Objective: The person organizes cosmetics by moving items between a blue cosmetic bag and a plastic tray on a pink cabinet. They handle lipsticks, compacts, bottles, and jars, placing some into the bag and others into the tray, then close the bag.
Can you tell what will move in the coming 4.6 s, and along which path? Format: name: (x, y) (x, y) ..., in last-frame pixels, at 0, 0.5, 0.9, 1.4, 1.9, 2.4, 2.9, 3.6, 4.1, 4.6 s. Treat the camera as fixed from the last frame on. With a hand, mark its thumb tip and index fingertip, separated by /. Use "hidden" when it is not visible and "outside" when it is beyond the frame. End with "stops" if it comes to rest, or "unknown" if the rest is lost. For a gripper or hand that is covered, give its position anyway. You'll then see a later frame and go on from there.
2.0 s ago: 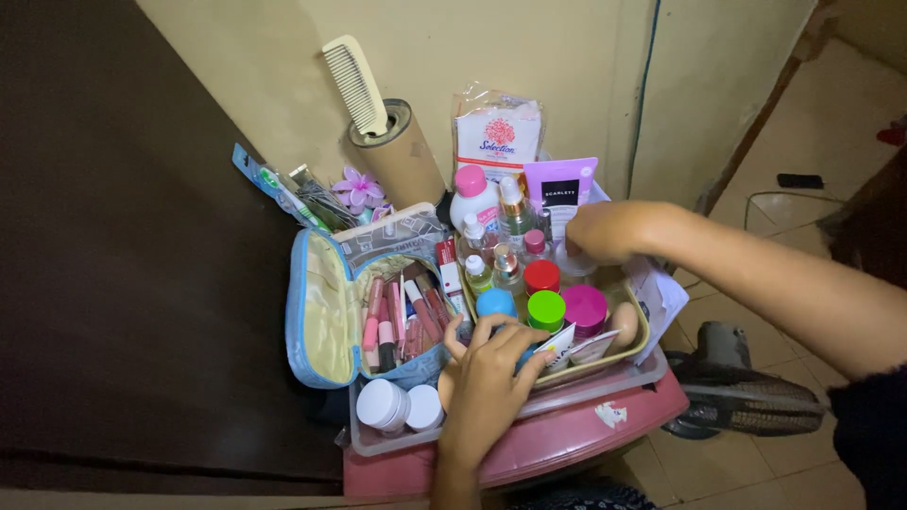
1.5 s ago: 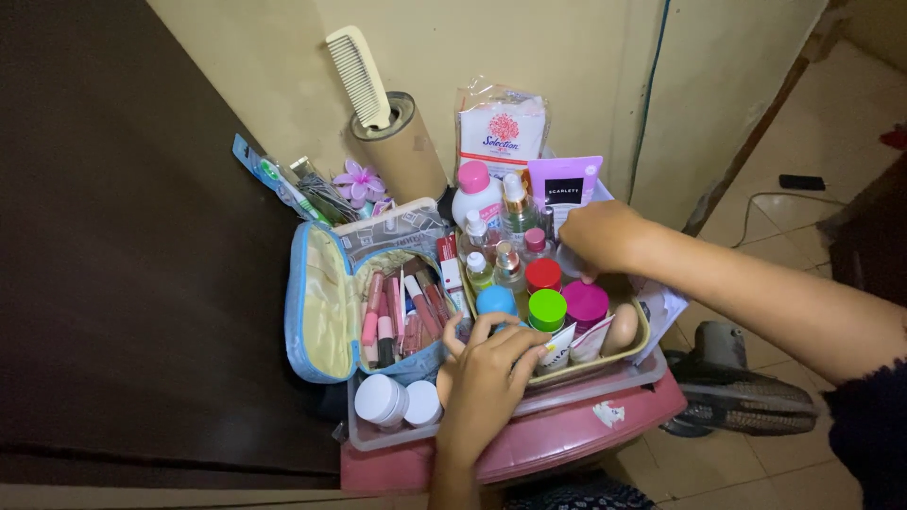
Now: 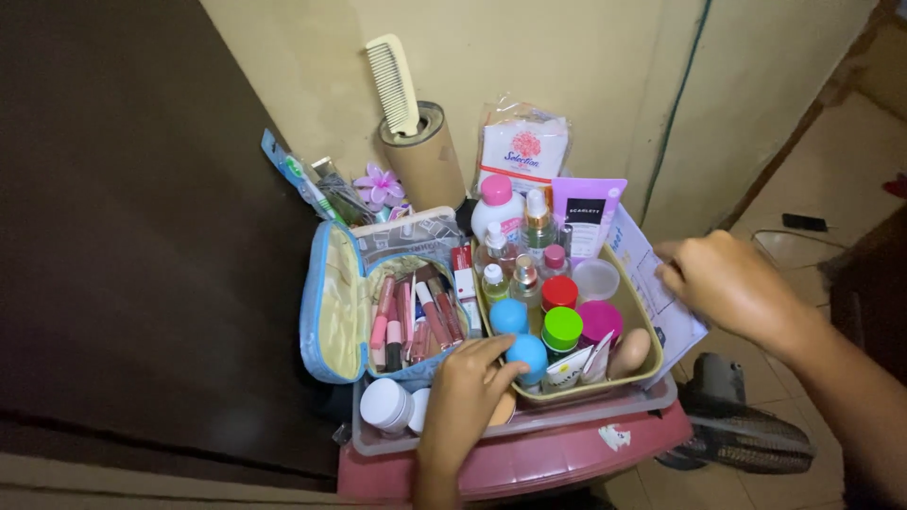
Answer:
left hand: (527, 370)/(517, 337) (525, 366)/(524, 333) (502, 352)/(494, 309) (524, 295)/(477, 266) (547, 380)/(544, 366) (543, 374)/(548, 369) (538, 383)/(522, 327) (544, 392)/(540, 334) (546, 385)/(551, 378) (543, 390)/(540, 353)
right hand: (663, 269)/(663, 273) (664, 269)/(674, 283) (658, 284)/(658, 253) (567, 381)/(566, 338) (579, 368)/(574, 345) (580, 377)/(587, 340) (541, 343)/(550, 303) (565, 333)/(562, 307) (599, 345)/(594, 343) (603, 374)/(596, 358)

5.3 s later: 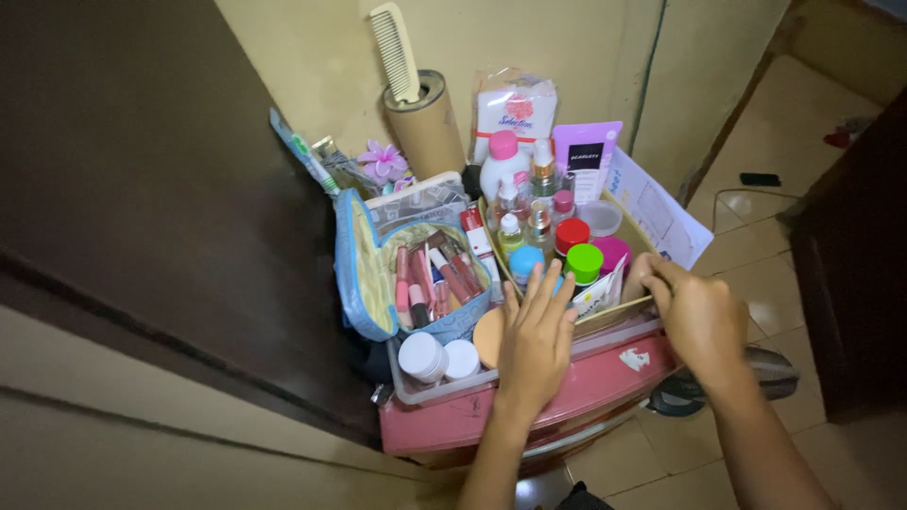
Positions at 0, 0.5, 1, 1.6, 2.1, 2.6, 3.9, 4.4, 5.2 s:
blue cosmetic bag: (414, 275) (411, 271) (418, 259) (422, 257) (425, 262) (426, 261) (422, 260) (420, 266) (427, 265)
left hand: (571, 311)/(574, 275) (415, 324)/(394, 299) (458, 313)/(446, 286) (470, 308)/(466, 292) (369, 298)/(378, 280) (381, 284)/(389, 286) (457, 307)/(462, 296) (462, 313)/(459, 309) (478, 257)/(442, 231)
right hand: (649, 281)/(651, 262) (652, 279)/(648, 273) (654, 278)/(648, 276) (655, 276)/(660, 265) (401, 329)/(402, 331) (392, 318)/(389, 317) (472, 297)/(473, 298) (457, 247)/(461, 252) (450, 203)/(454, 197)

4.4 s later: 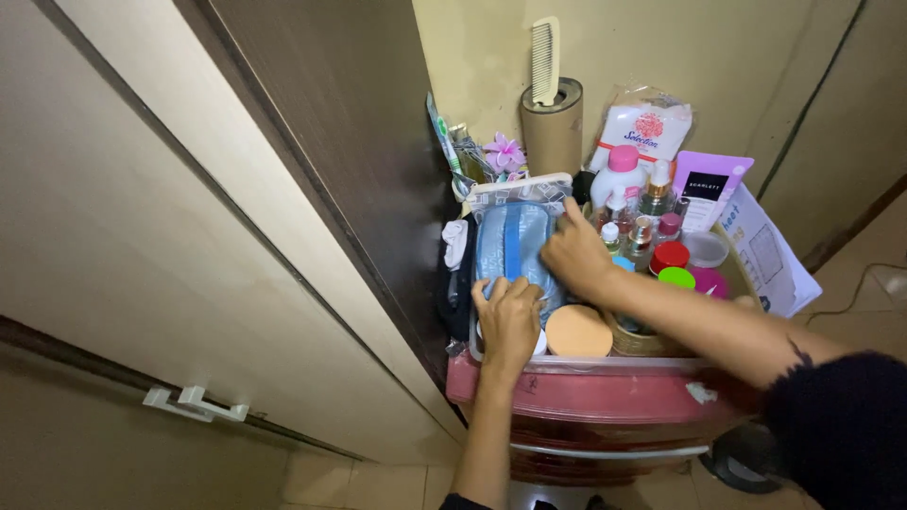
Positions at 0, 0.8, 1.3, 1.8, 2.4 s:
left hand: (542, 306)/(540, 301) (570, 261)/(543, 229) (552, 263)/(547, 230) (561, 270)/(558, 243) (554, 292)/(531, 263)
right hand: (553, 246)/(555, 253) (555, 206)/(560, 201) (548, 193)/(556, 187) (474, 216)/(476, 213) (566, 293)/(567, 256)

